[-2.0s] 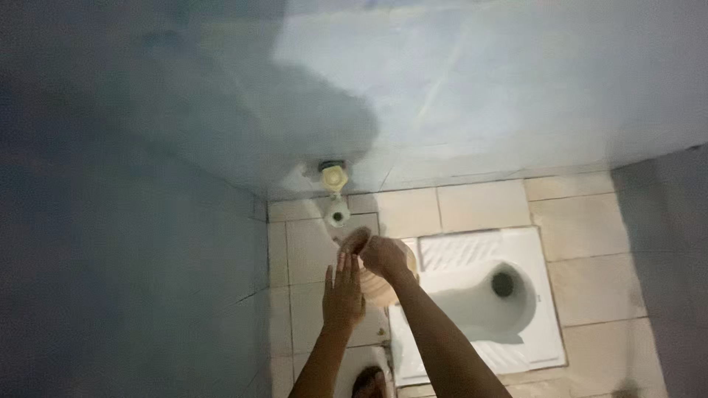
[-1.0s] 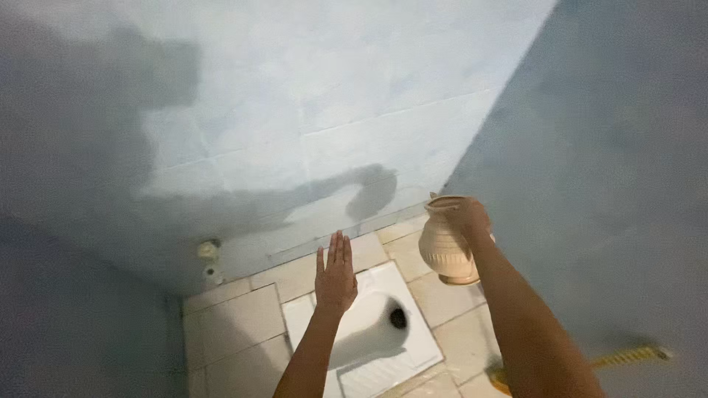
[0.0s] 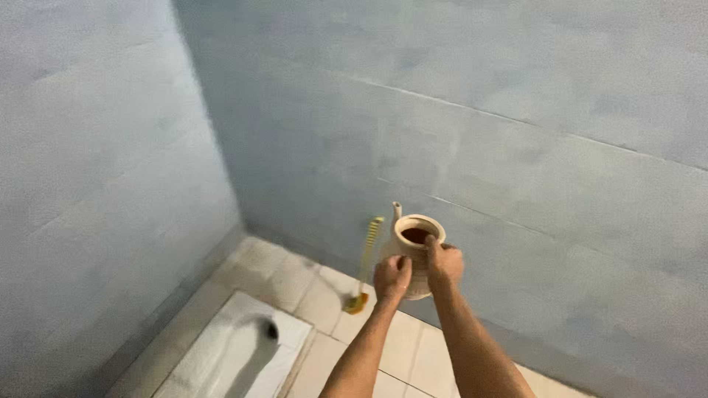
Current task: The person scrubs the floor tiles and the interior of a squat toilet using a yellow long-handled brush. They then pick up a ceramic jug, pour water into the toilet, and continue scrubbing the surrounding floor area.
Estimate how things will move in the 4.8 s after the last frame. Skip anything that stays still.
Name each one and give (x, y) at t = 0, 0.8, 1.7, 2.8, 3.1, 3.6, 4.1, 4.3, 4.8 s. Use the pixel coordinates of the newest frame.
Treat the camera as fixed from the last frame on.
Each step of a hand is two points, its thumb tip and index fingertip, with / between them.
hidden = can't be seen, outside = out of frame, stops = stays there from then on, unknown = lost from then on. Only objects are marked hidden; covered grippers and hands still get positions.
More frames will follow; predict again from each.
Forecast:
beige spouted jug: (415, 256) (508, 306) (473, 323) (440, 350) (444, 340) (465, 321) stops
left hand: (408, 257)/(405, 263) (499, 297)/(499, 306) (460, 338)/(456, 346) (430, 376)/(429, 375) (434, 369)/(433, 350) (463, 342)/(469, 322) (518, 300)/(523, 274) (525, 280)/(529, 253) (521, 255)/(526, 228)
right hand: (430, 238)/(438, 249) (526, 300)/(528, 309) (475, 348)/(483, 352) (450, 372)/(451, 371) (442, 371)/(451, 362) (471, 340)/(487, 325) (531, 299)/(549, 279) (541, 284)/(562, 262) (530, 261)/(552, 238)

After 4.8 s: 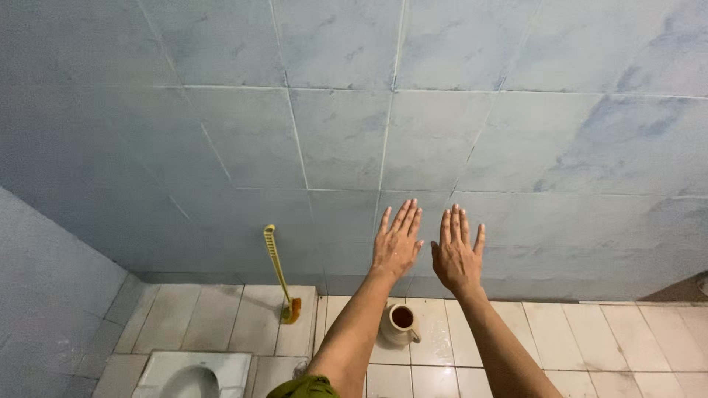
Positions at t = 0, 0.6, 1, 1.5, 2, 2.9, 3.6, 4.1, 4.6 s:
yellow long-handled brush: (281, 276) (281, 276) (281, 276) (281, 276) (281, 276) (235, 260) (158, 289) (133, 340) outside
left hand: (423, 241)/(420, 208) (347, 231)/(337, 201) (286, 242)/(277, 211) (246, 269)/(227, 240) (244, 274)/(219, 251) (238, 272)/(216, 256) (171, 295)/(200, 276) (178, 338)/(194, 329) (168, 390)/outside
right hand: (434, 243)/(449, 211) (378, 233)/(385, 198) (338, 230)/(325, 199) (280, 232)/(256, 213) (255, 240)/(233, 225) (259, 255)/(254, 251) (189, 295)/(189, 283) (187, 345)/(192, 358) (186, 387)/outside

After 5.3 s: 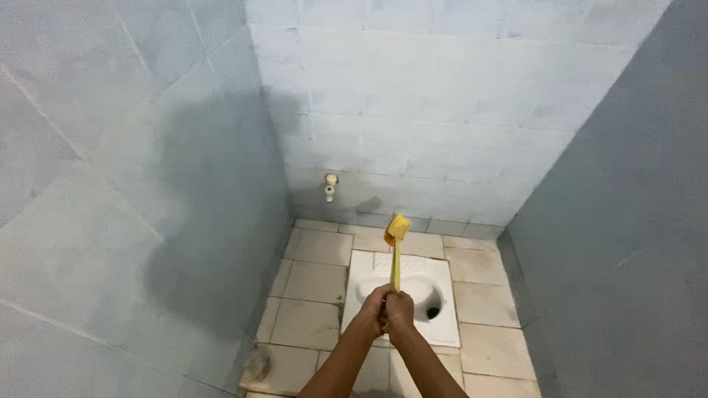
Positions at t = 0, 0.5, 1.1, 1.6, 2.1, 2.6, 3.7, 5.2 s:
yellow long-handled brush: (396, 269) (361, 245) (367, 210) (362, 194) (377, 198) (410, 219) (414, 225) (413, 200)
left hand: (392, 286)/(393, 298) (366, 265)/(368, 276) (367, 232)/(376, 240) (360, 221)/(364, 232) (374, 220)/(375, 233) (391, 242)/(386, 231) (384, 227)/(392, 209) (368, 215)/(374, 197)
right hand: (391, 294)/(383, 298) (364, 273)/(359, 278) (369, 243)/(367, 251) (361, 226)/(359, 231) (373, 236)/(380, 236) (404, 260)/(413, 252) (417, 269)/(421, 259) (424, 234)/(424, 234)

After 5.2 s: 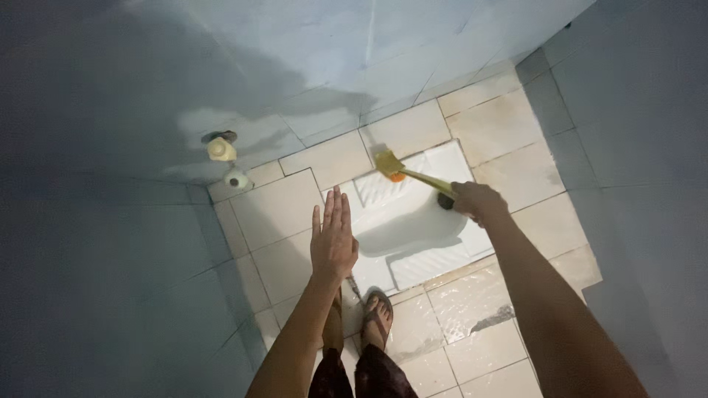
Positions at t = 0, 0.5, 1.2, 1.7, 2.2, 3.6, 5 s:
yellow long-handled brush: (426, 180) (425, 199) (401, 192) (421, 199) (454, 197) (459, 183) (398, 184)
left hand: (350, 236)/(343, 195) (347, 240)/(341, 194) (335, 232)/(334, 189) (343, 227)/(346, 183) (380, 212)/(392, 171) (412, 197)/(429, 160) (397, 188)/(411, 155)
right hand: (459, 208)/(454, 198) (426, 232)/(428, 212) (405, 230)/(409, 210) (420, 236)/(427, 215) (449, 241)/(459, 222) (461, 232)/(471, 212) (394, 221)/(404, 208)

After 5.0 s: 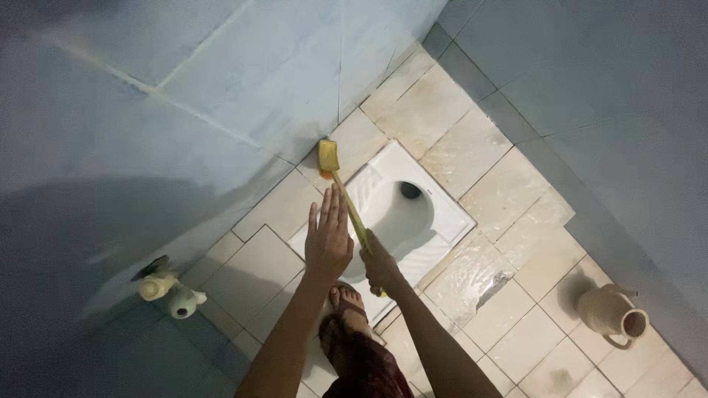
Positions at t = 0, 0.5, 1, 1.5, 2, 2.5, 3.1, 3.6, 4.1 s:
yellow long-handled brush: (352, 213) (326, 214) (343, 193) (327, 221) (383, 151) (349, 202) (412, 170) (412, 194) (399, 198)
left hand: (342, 229)/(339, 193) (298, 228)/(308, 193) (284, 224)/(305, 197) (320, 195)/(333, 163) (326, 186)/(339, 152) (328, 182)/(345, 147) (326, 180)/(345, 145) (333, 186)/(352, 152) (332, 190)/(355, 162)
right hand: (362, 253)/(369, 233) (311, 254)/(316, 258) (331, 240)/(332, 236) (312, 255)/(322, 256) (370, 181)/(371, 189) (340, 237)/(349, 242) (402, 209)/(416, 210) (398, 243)/(401, 242) (375, 228)/(386, 228)

